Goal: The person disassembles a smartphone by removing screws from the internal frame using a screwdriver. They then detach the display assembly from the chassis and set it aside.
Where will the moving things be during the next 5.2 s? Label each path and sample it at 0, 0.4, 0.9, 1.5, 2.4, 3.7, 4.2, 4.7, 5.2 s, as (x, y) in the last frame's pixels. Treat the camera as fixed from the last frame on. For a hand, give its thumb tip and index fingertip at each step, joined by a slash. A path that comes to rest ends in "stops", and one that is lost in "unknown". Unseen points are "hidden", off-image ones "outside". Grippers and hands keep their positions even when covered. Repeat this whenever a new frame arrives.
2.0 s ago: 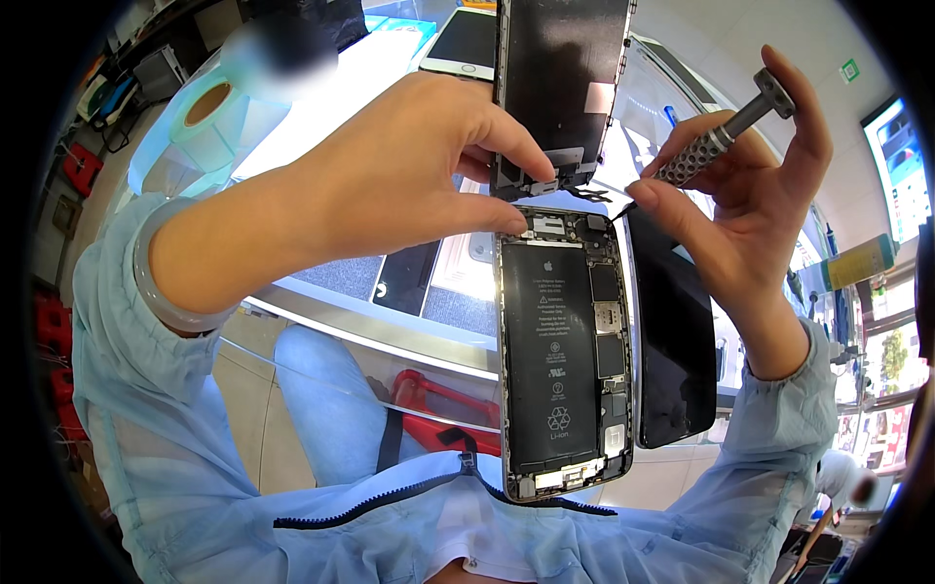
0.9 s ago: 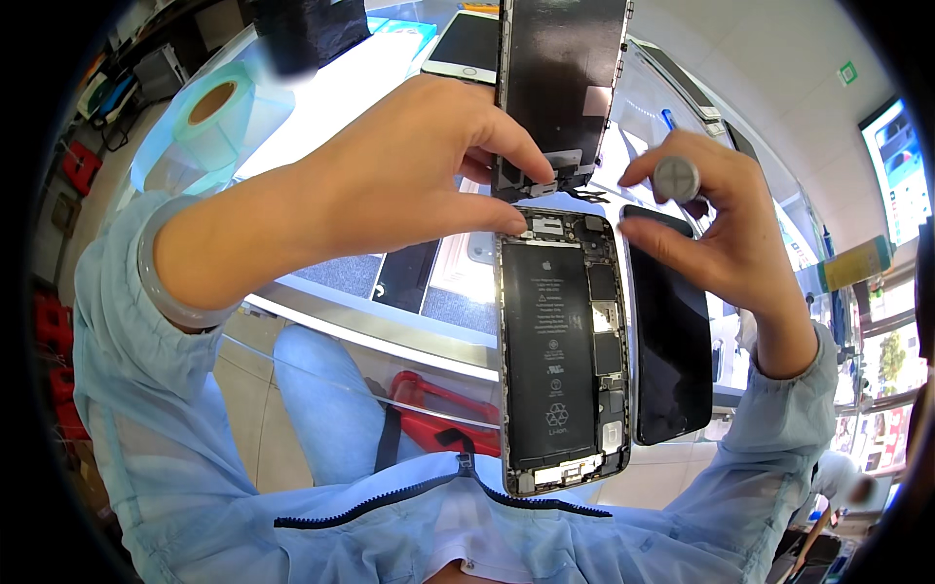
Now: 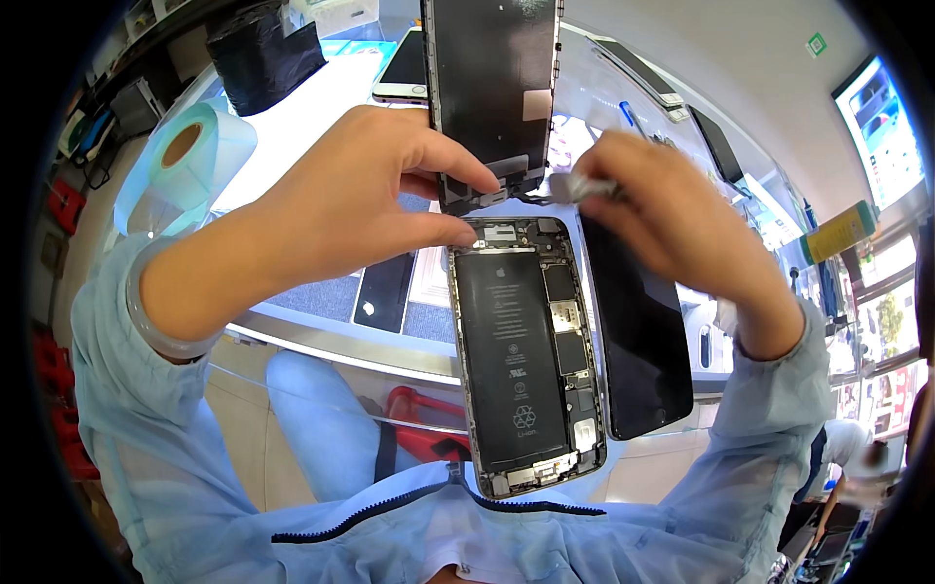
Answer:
silver precision screwdriver: (590, 187) (671, 135) (640, 181) (611, 209) (669, 150) (682, 153) (653, 142) (692, 103) (641, 209)
cracked black display assembly: (492, 91) (494, 89) (501, 90) (510, 87) (512, 88) (455, 75) (457, 76) (471, 73) (522, 74)
left hand: (447, 238)/(482, 189) (452, 237)/(482, 187) (459, 234)/(495, 184) (464, 230)/(496, 183) (461, 229)/(496, 186) (417, 232)/(458, 174) (419, 231)/(457, 174) (439, 222)/(469, 172) (473, 206)/(506, 164)
right hand: (590, 208)/(589, 183) (667, 143)/(681, 149) (600, 216)/(607, 192) (585, 225)/(592, 207) (650, 156)/(652, 140) (688, 177)/(692, 174) (638, 157)/(647, 158) (651, 120)/(663, 112) (583, 208)/(595, 188)

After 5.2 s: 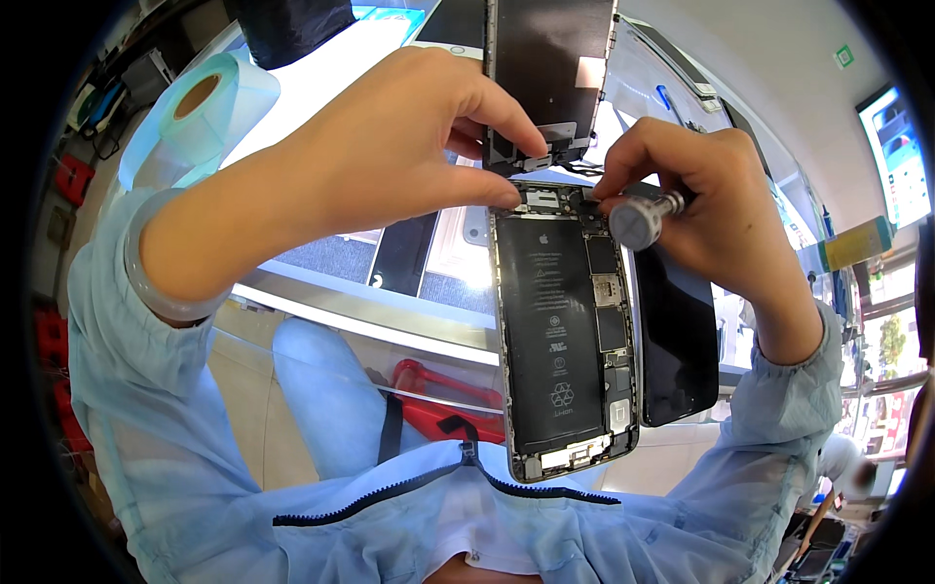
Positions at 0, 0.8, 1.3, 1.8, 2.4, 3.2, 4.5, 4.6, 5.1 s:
silver precision screwdriver: (663, 207) (643, 258) (660, 244) (675, 230) (651, 204) (582, 159) (613, 173) (635, 157) (766, 159)
cracked black display assembly: (548, 66) (561, 53) (576, 42) (583, 43) (598, 42) (552, 42) (555, 34) stops
small black camera module: (590, 197) (590, 197) (590, 197) (590, 197) (590, 197) hidden hidden hidden (712, 182)
left hand: (495, 196)/(529, 155) (506, 192)/(541, 145) (502, 181)/(544, 141) (502, 182)/(545, 142) (499, 176)/(549, 130) (479, 176)/(519, 127) (492, 179)/(533, 128) (497, 182)/(534, 129) (501, 185)/(540, 136)
right hand: (606, 203)/(619, 183) (625, 219)/(618, 204) (634, 207)/(637, 198) (636, 202)/(641, 185) (628, 201)/(622, 170) (590, 172)/(580, 145) (605, 182)/(603, 148) (612, 177)/(614, 144) (717, 198)/(686, 132)

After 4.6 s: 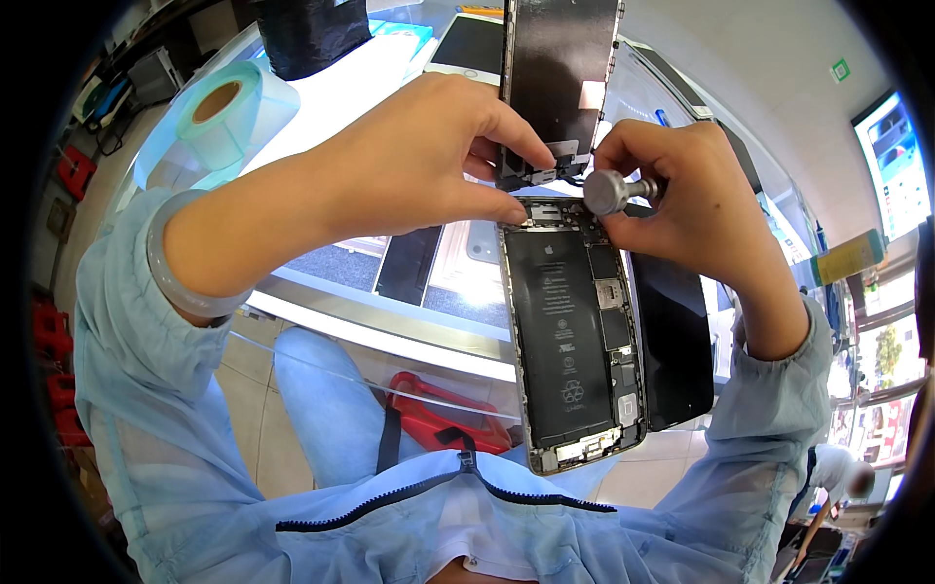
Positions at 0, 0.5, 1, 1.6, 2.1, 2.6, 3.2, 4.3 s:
silver precision screwdriver: (636, 190) (760, 185) (820, 227) (835, 237) (837, 240) (754, 210) (708, 191) (713, 201)
cracked black display assembly: (560, 73) (562, 75) (528, 70) (525, 73) (526, 78) (579, 81) (589, 96) (588, 79)
small black camera module: hidden (708, 211) (813, 297) (830, 327) (830, 335) (717, 256) (640, 239) (643, 256)
left hand: (503, 217)/(538, 165) (507, 220)/(544, 171) (481, 229)/(528, 170) (487, 232)/(525, 170) (490, 239)/(528, 176) (529, 258)/(529, 183) (583, 278)/(536, 179) (582, 270)/(540, 178)
right hand: (613, 211)/(615, 178) (714, 226)/(683, 164) (825, 319)/(791, 262) (841, 354)/(813, 301) (841, 360)/(815, 312) (725, 277)/(700, 219) (652, 259)/(631, 205) (663, 275)/(641, 228)

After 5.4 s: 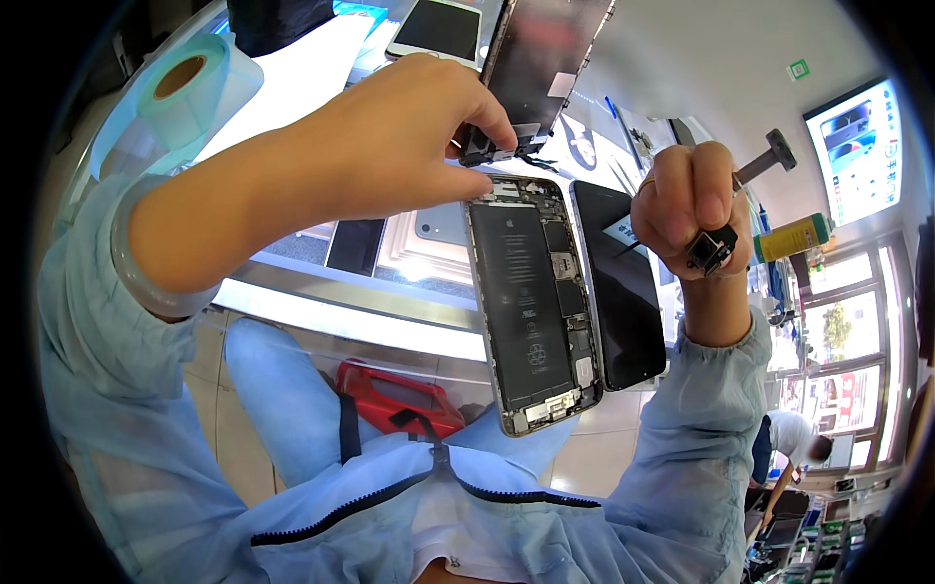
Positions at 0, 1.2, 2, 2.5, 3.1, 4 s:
silver precision screwdriver: (749, 171) (684, 210) (663, 268) (731, 146) (590, 417) (593, 385)
smartphone body with battery: (535, 304) (535, 304) (535, 304) (535, 304) (444, 239) (306, 145)
cracked black display assembly: (541, 63) (502, 50) (512, 64) (571, 71) (525, 299) (310, 126)
black smartphone: (621, 285) (621, 285) (621, 285) (621, 285) (621, 285) (563, 289)
small black camera module: (711, 250) (664, 224) hidden hidden hidden hidden
left hand: (470, 180)/(496, 141) (432, 170)/(469, 129) (439, 175)/(481, 138) (446, 175)/(486, 148) (438, 374)/(450, 258) (283, 211)/(327, 165)
right hand: (725, 282)/(701, 215) (675, 225)/(669, 208) (643, 235)/(640, 210) (664, 101)/(750, 41) (567, 377)/(587, 363) (562, 391)/(592, 311)

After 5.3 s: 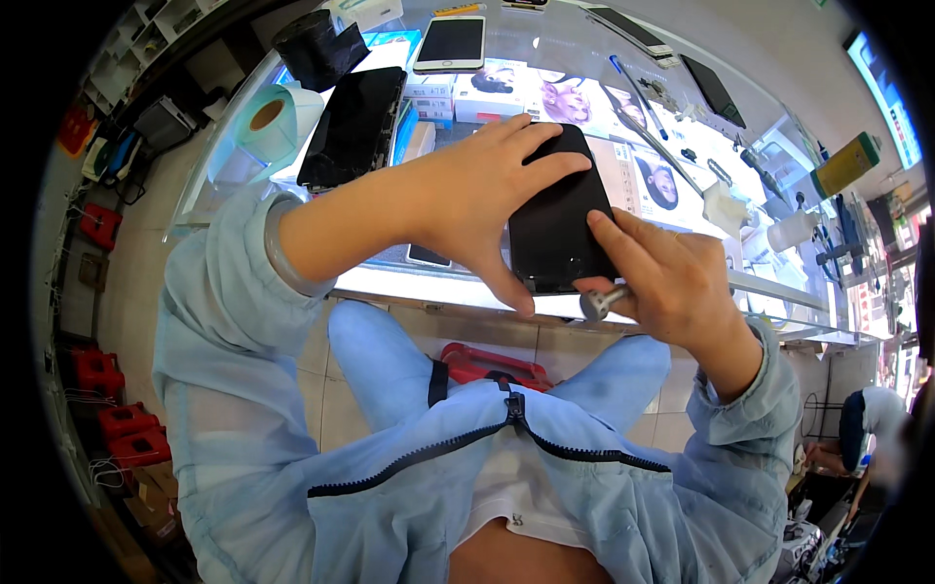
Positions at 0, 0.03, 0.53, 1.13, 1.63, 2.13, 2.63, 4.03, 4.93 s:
silver precision screwdriver: (614, 295) (621, 290) (684, 56) (660, 197) (644, 209) (629, 210) (608, 187) (657, 128) (596, 194)
black smartphone: (560, 213) (561, 214) (556, 206) (555, 214) (558, 213) (556, 213) (558, 217) (541, 207) (543, 210)
left hand: (510, 290)/(584, 164) (511, 290)/(584, 162) (533, 114)/(522, 112) (497, 106)/(509, 78) (493, 107)/(504, 87) (496, 107)/(510, 84) (495, 109)/(510, 86) (491, 115)/(511, 64) (498, 108)/(527, 75)
right hand: (581, 286)/(604, 218) (584, 282)/(606, 216) (631, 59)/(629, 45) (639, 206)/(623, 188) (626, 223)/(615, 202) (611, 239)/(608, 223) (603, 225)/(605, 217) (619, 123)/(603, 106) (591, 168)/(568, 145)

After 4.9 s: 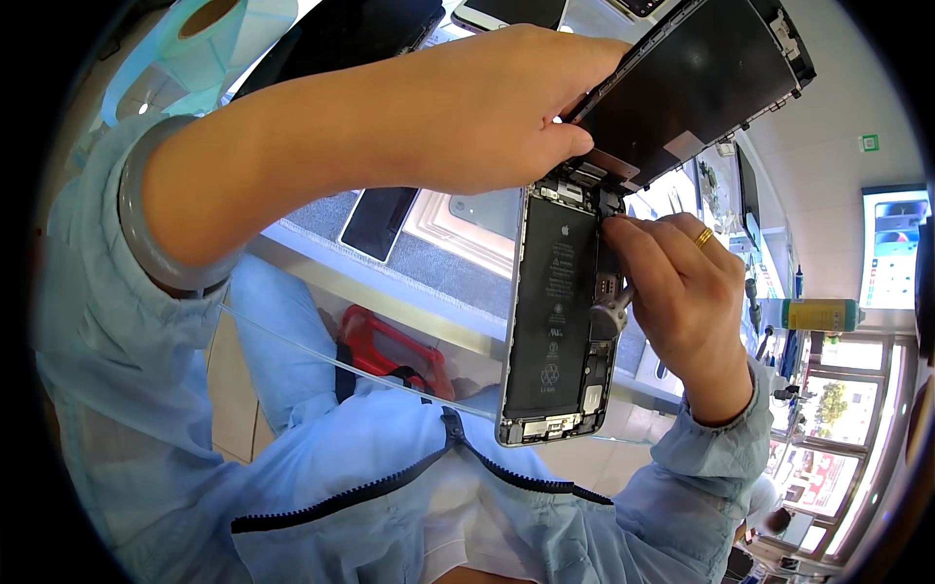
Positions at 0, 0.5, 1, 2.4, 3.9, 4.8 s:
silver precision screwdriver: (622, 301) (681, 287) (645, 273) (626, 316) (641, 299) (647, 284)
left hand: (565, 139)/(621, 114) (581, 148)/(601, 123) (578, 145)/(623, 117) (580, 150)/(619, 125) (578, 147)/(619, 107) (581, 152)/(622, 115)
right hand: (629, 263)/(620, 228) (634, 249)/(633, 233) (631, 241)/(631, 221) (634, 258)/(628, 227) (643, 252)/(643, 237) (635, 252)/(636, 238)

